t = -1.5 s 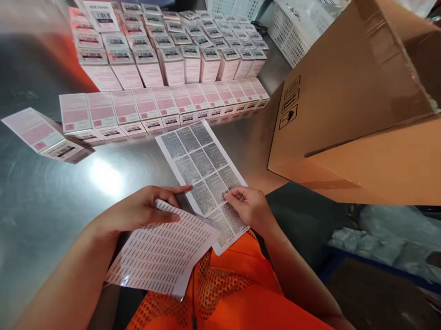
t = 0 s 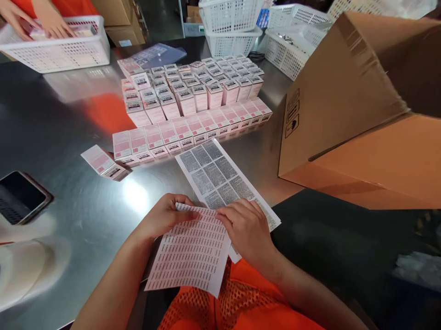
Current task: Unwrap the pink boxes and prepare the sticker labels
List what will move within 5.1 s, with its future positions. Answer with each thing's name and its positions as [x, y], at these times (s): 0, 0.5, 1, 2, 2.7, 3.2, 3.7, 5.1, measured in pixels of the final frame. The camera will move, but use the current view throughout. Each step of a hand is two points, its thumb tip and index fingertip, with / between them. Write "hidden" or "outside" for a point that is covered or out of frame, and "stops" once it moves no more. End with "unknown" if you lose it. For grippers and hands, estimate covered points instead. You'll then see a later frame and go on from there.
white sheet of small stickers: [191, 250] [189, 250] [192, 251] [194, 251] [188, 256] [194, 268] [178, 262] [175, 257]
silver label sheet: [222, 190] [222, 190] [222, 190] [222, 190] [223, 197] [236, 203] [213, 166] [197, 164]
silver label sheet: hidden hidden hidden hidden hidden hidden [185, 167] [164, 166]
left hand: [201, 215]/[192, 214] [201, 212]/[191, 211] [203, 222]/[197, 223] [203, 222]/[197, 222] [194, 223]/[190, 221] [190, 226]/[184, 217] [167, 234]/[162, 222] [185, 230]/[182, 227]
right hand: [220, 211]/[218, 216] [236, 211]/[232, 217] [251, 195]/[259, 186] [253, 194]/[268, 180] [261, 226]/[267, 214] [248, 203]/[258, 171] [238, 175]/[250, 147] [223, 208]/[226, 217]

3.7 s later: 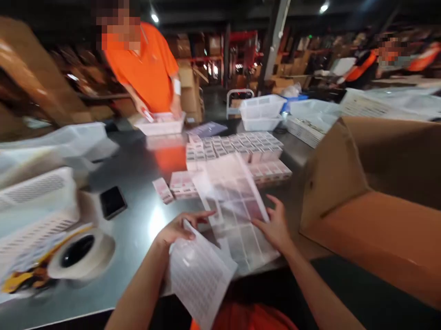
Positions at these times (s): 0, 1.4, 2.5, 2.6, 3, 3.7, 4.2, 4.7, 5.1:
white sheet of small stickers: [200, 273] [197, 273] [195, 278] [195, 280] [196, 285] [197, 281] [199, 278] [201, 276] [202, 276]
silver label sheet: [236, 209] [222, 205] [222, 204] [222, 204] [225, 207] [227, 208] [224, 206] stops
silver label sheet: [215, 206] [201, 201] stops
left hand: [198, 246]/[194, 239] [207, 255]/[205, 251] [213, 253]/[211, 250] [213, 253]/[210, 249] [211, 253]/[212, 248] [212, 254]/[210, 248] [212, 252]/[208, 251] stops
right hand: [255, 221]/[267, 201] [240, 252]/[242, 264] [228, 262]/[224, 260] [228, 263]/[224, 263] [228, 258]/[223, 260] [228, 261]/[221, 264] [257, 241]/[269, 237] [254, 249]/[264, 246] [254, 249]/[264, 247]

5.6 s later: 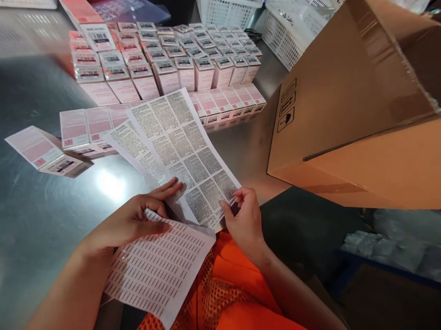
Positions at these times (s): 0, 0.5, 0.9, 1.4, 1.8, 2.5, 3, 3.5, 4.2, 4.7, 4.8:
white sheet of small stickers: [160, 266] [158, 268] [159, 267] [159, 269] [159, 272] [155, 268] [152, 263] [127, 276] [148, 257] [145, 255] [145, 256]
silver label sheet: [183, 156] [186, 158] [184, 156] [188, 159] [186, 163] [189, 164] [181, 132] [180, 147] [159, 200] stops
left hand: [172, 228]/[163, 229] [171, 227]/[161, 229] [172, 226]/[162, 229] [171, 227]/[161, 228] [171, 231]/[161, 228] [170, 234]/[160, 228] [164, 236]/[157, 228] [138, 236]/[134, 224] [163, 214]/[161, 211] stops
right hand: [225, 203]/[236, 195] [236, 191]/[238, 199] [235, 191]/[235, 198] [235, 192]/[245, 190] [212, 202]/[209, 199] [232, 174]/[231, 171] [231, 154]/[232, 154] [226, 153]/[229, 149] [185, 208]/[178, 200] [181, 208]/[176, 212] [180, 209]/[176, 214]

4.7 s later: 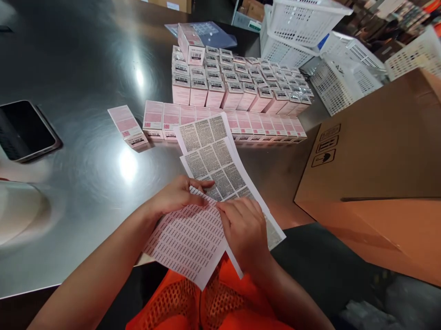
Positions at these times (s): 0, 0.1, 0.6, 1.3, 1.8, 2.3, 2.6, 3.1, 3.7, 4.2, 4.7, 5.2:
white sheet of small stickers: [188, 237] [188, 237] [189, 241] [181, 243] [180, 242] [181, 242] [180, 242] [181, 241] [180, 241] [181, 243] [176, 245] [176, 244]
left hand: [209, 206]/[206, 204] [209, 205]/[206, 204] [208, 212]/[202, 209] [195, 219]/[192, 218] [195, 219]/[191, 218] [197, 215]/[190, 215] [198, 213]/[190, 213] stops
right hand: [224, 207]/[218, 209] [224, 207]/[217, 210] [232, 198]/[234, 199] [217, 199]/[226, 192] [216, 200]/[225, 193] [228, 196]/[233, 191] [217, 215]/[210, 212] [228, 198]/[228, 202] [228, 192]/[230, 199] [222, 201]/[224, 198] [210, 212]/[203, 211] [211, 216]/[205, 220]

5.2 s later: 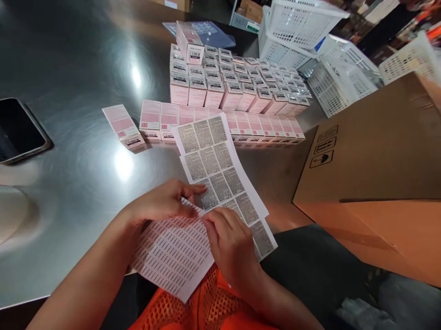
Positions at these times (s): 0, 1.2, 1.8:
right hand: [210, 220]/[204, 224] [240, 190]/[251, 181] [246, 178]/[254, 172]

